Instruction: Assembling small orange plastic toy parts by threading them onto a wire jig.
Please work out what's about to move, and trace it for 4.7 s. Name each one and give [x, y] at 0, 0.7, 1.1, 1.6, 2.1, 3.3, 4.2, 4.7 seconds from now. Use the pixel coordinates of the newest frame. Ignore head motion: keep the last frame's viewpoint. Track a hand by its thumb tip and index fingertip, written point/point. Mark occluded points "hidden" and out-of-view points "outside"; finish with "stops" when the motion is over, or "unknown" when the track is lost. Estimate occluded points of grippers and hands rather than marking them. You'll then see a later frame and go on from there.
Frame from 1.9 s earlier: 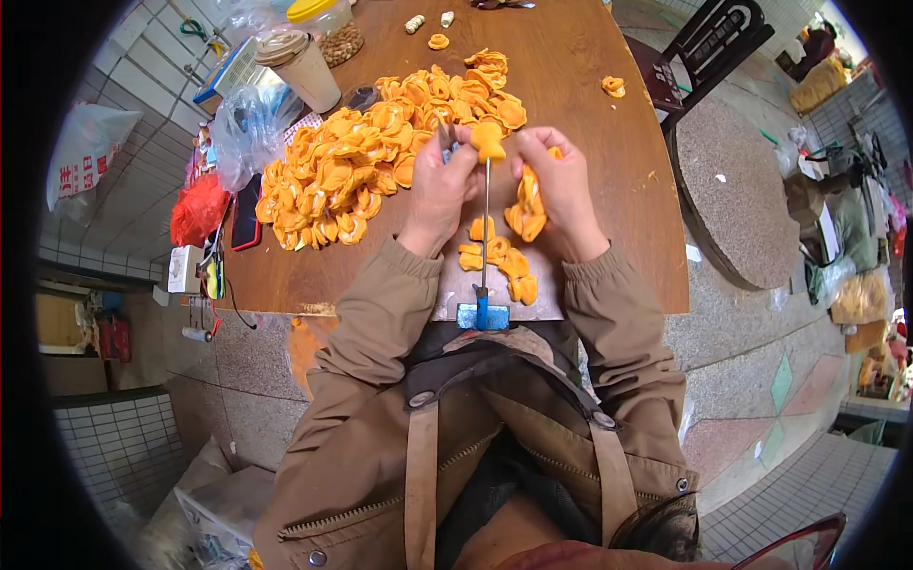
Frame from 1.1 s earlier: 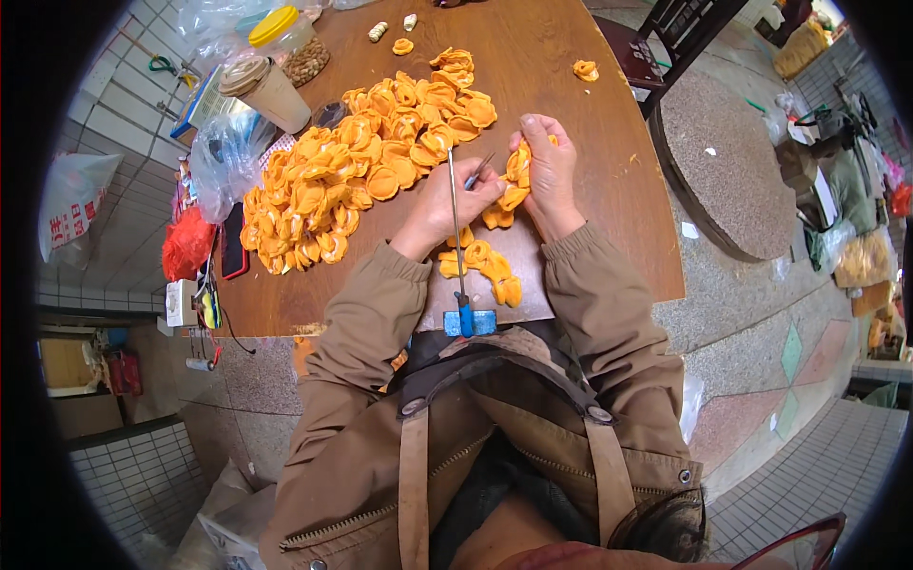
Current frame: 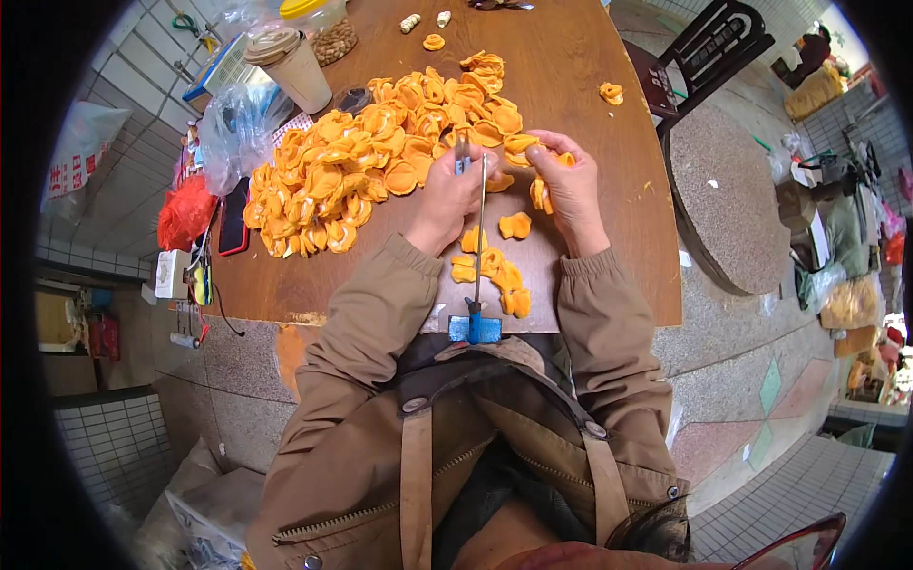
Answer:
small blue thread snips: [462, 151] [476, 173] [469, 162] [493, 164] hidden [472, 168] [473, 169] [452, 128]
bunch of orange toy pieces: [546, 185] [528, 173] [531, 178] [529, 174] [527, 174] [536, 184] [532, 200] [523, 165]
orange toy piece: [519, 147] [512, 166] [498, 174] [509, 169] [502, 172] [509, 168] [500, 190] [487, 154]
left hand: [489, 161]/[497, 166] [498, 169]/[495, 161] [486, 165]/[484, 150] [497, 173]/[497, 156] [494, 171]/[497, 157] [500, 169]/[497, 170] [498, 184]/[493, 178] [483, 153]/[478, 144]
right hand: [531, 153]/[531, 139] [512, 175]/[513, 149] [517, 174]/[518, 143] [519, 171]/[523, 135] [520, 171]/[523, 132] [523, 169]/[514, 140] [506, 189]/[510, 194] [496, 156]/[499, 155]

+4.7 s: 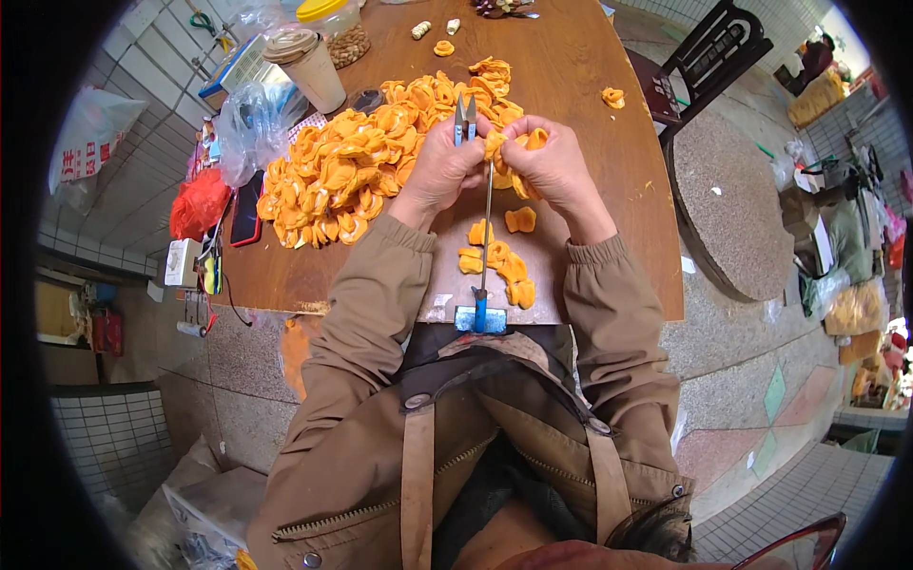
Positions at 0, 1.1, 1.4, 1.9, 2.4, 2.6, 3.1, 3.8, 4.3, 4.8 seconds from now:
small blue thread snips: [464, 123] [464, 187] [460, 197] [459, 203] [452, 183] [457, 186] [460, 181] [468, 168] [460, 160] [460, 157]
bunch of orange toy pieces: [531, 160] [525, 188] [526, 199] [519, 188] [522, 207] [528, 200] [525, 206] [526, 210] [527, 185] [522, 201]
orange toy piece: [496, 148] [489, 161] [489, 165] [490, 168] [494, 167] [497, 162] [499, 163] [502, 167] [493, 158] [495, 159]
left hand: [493, 147]/[488, 139] [481, 178]/[480, 175] [480, 193]/[479, 195] [480, 200]/[478, 205] [479, 187]/[476, 183] [489, 188]/[481, 182] [490, 176]/[488, 156] [490, 184]/[493, 165] [485, 158]/[482, 161] [484, 157]/[481, 165]
right hand: [505, 150]/[508, 149] [494, 176]/[498, 174] [498, 185]/[503, 179] [489, 173]/[494, 188] [500, 193]/[501, 202] [504, 186]/[502, 190] [502, 198]/[494, 195] [500, 208]/[496, 209] [505, 171]/[504, 164] [497, 193]/[503, 178]

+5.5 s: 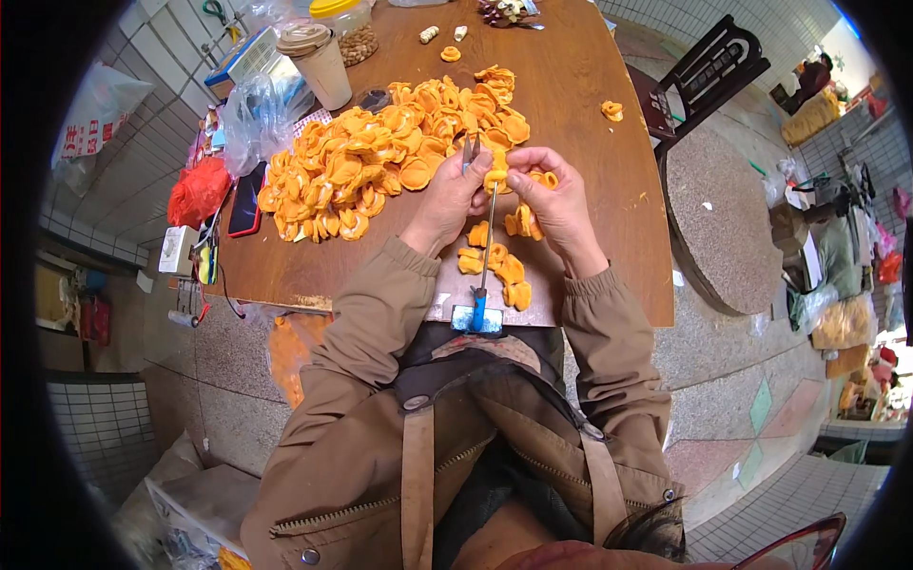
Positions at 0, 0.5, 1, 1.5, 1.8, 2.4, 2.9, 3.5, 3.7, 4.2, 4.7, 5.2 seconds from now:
small blue thread snips: [469, 154] [459, 122] [498, 182] [468, 148] [464, 147] [472, 165] [460, 156] [495, 175] [482, 170] [484, 169] [475, 137] [450, 136]
bunch of orange toy pieces: [534, 202] [542, 194] [542, 180] [558, 174] [545, 177] [542, 179] [540, 179] [543, 180] [543, 196] [543, 189] [543, 157] [527, 159]
orange toy piece: [495, 171] [496, 138] [475, 142] hidden hidden hidden hidden hidden hidden hidden hidden hidden
orange toy piece: hidden hidden [532, 181] [506, 155] [505, 153] [516, 164] [507, 173] [515, 189] [512, 182] [508, 184] [505, 164] [493, 151]
left hand: [487, 155]/[490, 164] [493, 132]/[496, 143] [527, 192]/[517, 197] [491, 160]/[486, 156] [483, 158]/[480, 151] [504, 162]/[501, 153] [487, 161]/[484, 146] [500, 185]/[501, 177] [502, 180]/[499, 174] [508, 181]/[505, 173] [501, 159]/[498, 150] [489, 146]/[482, 136]
right hand: [510, 179]/[513, 176] [543, 152]/[536, 155] [547, 148]/[541, 151] [548, 156]/[543, 151] [518, 170]/[520, 152] [524, 174]/[524, 165] [519, 177]/[521, 169] [520, 176]/[514, 180] [531, 170]/[521, 173] [520, 181]/[517, 176] [515, 157]/[517, 157] [505, 151]/[504, 147]

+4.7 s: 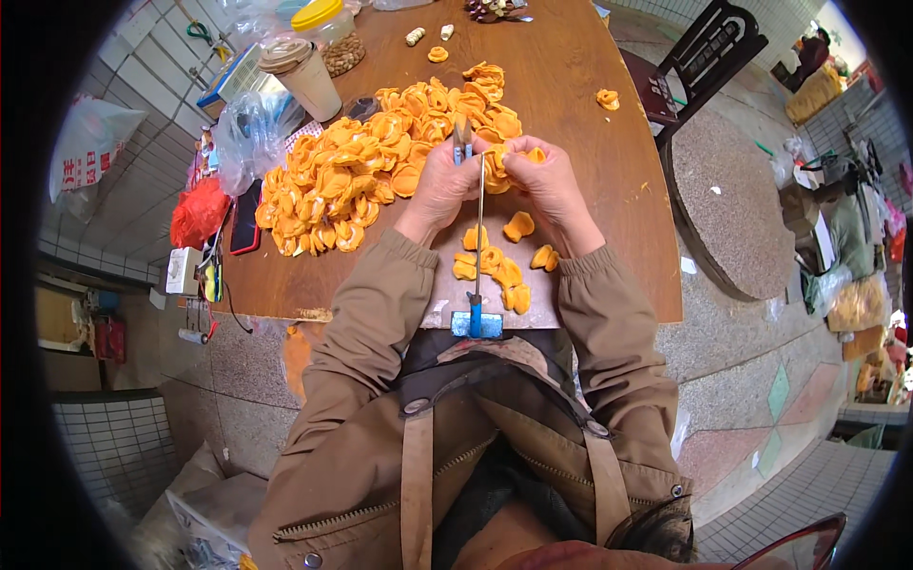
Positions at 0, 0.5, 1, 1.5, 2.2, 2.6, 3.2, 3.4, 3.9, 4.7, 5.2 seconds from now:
small blue thread snips: [462, 141] [436, 144] [432, 155] [439, 218] [435, 195] [445, 191] [442, 164] [441, 163] [445, 149] [485, 169] [492, 165]
bunch of orange toy pieces: [534, 157] [516, 160] [515, 181] [519, 217] [521, 205] [526, 212] [535, 195] [546, 197] [532, 183] [547, 182] [549, 187]
orange toy piece: [495, 167] [480, 155] [476, 166] [480, 179] [480, 168] [481, 170] [478, 172] [478, 170] [482, 163] [469, 141] hidden
left hand: [490, 162]/[487, 152] [476, 150]/[468, 141] [470, 174]/[464, 161] [469, 216]/[465, 212] [468, 198]/[464, 186] [470, 195]/[471, 185] [468, 169]/[471, 163] [465, 169]/[468, 163] [473, 154]/[475, 153] [515, 177]/[512, 174] [519, 174]/[515, 171]
right hand: [504, 159]/[507, 158] [493, 154]/[492, 150] [488, 176]/[488, 169] [493, 213]/[495, 205] [491, 203]/[493, 191] [494, 204]/[496, 195] [506, 196]/[501, 188] [518, 191]/[510, 181] [506, 172]/[504, 170] [564, 143]/[533, 162] [562, 146]/[527, 158]

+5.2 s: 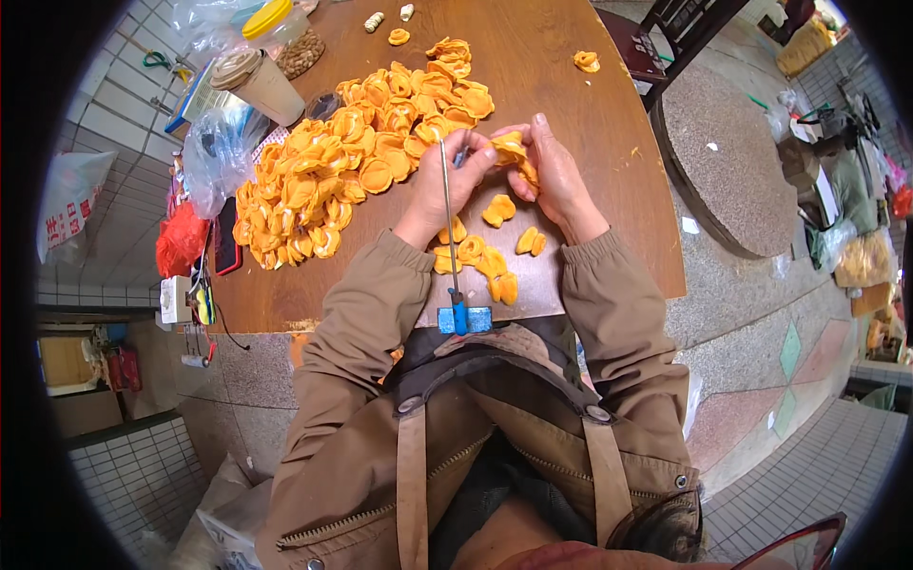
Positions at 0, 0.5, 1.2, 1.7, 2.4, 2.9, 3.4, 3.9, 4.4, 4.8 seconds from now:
small blue thread snips: [462, 152] [440, 140] [455, 146] [457, 175] [444, 148] [409, 121] [415, 145] [420, 184] [420, 222] [418, 213]
orange toy piece: [506, 148] [481, 154] [493, 167] [500, 185] [478, 163] [452, 128] [454, 143] [451, 157] [456, 169] [456, 164]
orange toy piece: hidden hidden [532, 160] [530, 172] [505, 143] [487, 123] [492, 143] [487, 172] [489, 209] [499, 203]
left hand: [492, 158]/[488, 155] [466, 149]/[464, 152] [488, 157]/[484, 154] [492, 183]/[487, 178] [482, 156]/[471, 152] [445, 136]/[438, 126] [446, 143]/[437, 135] [440, 179]/[438, 170] [447, 213]/[443, 209] [446, 200]/[438, 194]
right hand: [535, 123]/[500, 139] [501, 153]/[498, 153] [498, 165]/[501, 160] [500, 183]/[504, 178] [483, 157]/[485, 156] [456, 136]/[459, 134] [458, 146]/[457, 139] [456, 178]/[456, 169] [456, 209]/[462, 205] [463, 199]/[465, 185]

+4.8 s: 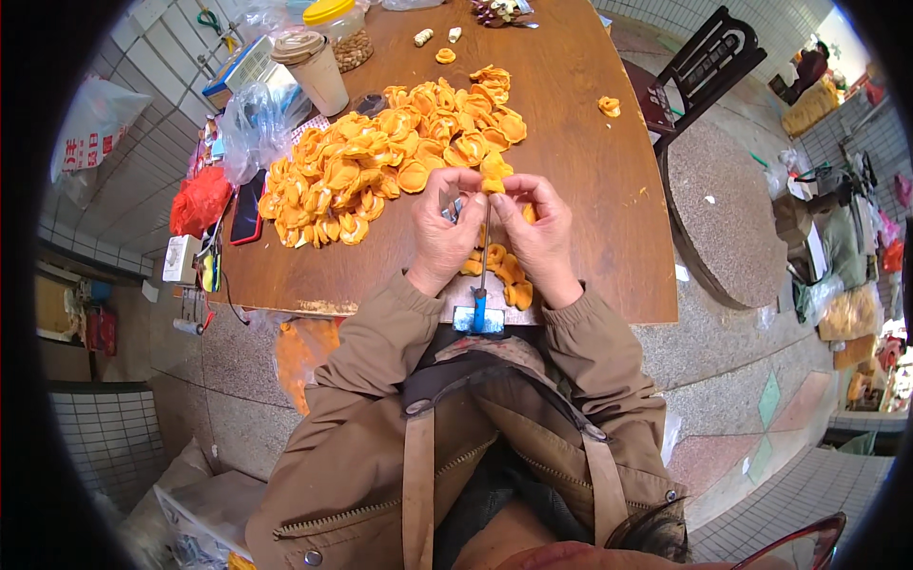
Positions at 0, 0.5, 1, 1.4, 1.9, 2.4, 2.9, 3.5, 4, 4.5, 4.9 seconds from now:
small blue thread snips: [455, 209] [453, 194] [462, 157] [450, 155] [497, 165] [483, 149] [477, 147] [455, 133] stops
orange toy piece: [494, 172] [490, 168] [496, 152] [473, 144] [471, 141] hidden hidden hidden hidden hidden hidden
orange toy piece: [529, 212] [532, 203] [546, 182] [555, 169] [528, 173] [522, 159] [516, 155] [498, 143] stops
left hand: [482, 202]/[477, 195] [481, 194]/[478, 185] [488, 162]/[482, 158] [476, 162]/[470, 167] [524, 175]/[517, 172] [513, 161]/[507, 159] [502, 153]/[500, 156] [482, 138]/[481, 140] stops
right hand: [497, 204]/[501, 191] [503, 192]/[502, 181] [543, 160]/[534, 148] [588, 141]/[561, 132] [558, 141]/[528, 128] [530, 162]/[527, 152] [534, 159]/[538, 158] [617, 173]/[617, 179] [559, 204]/[580, 168] [679, 226]/[706, 228] [657, 242]/[681, 237]

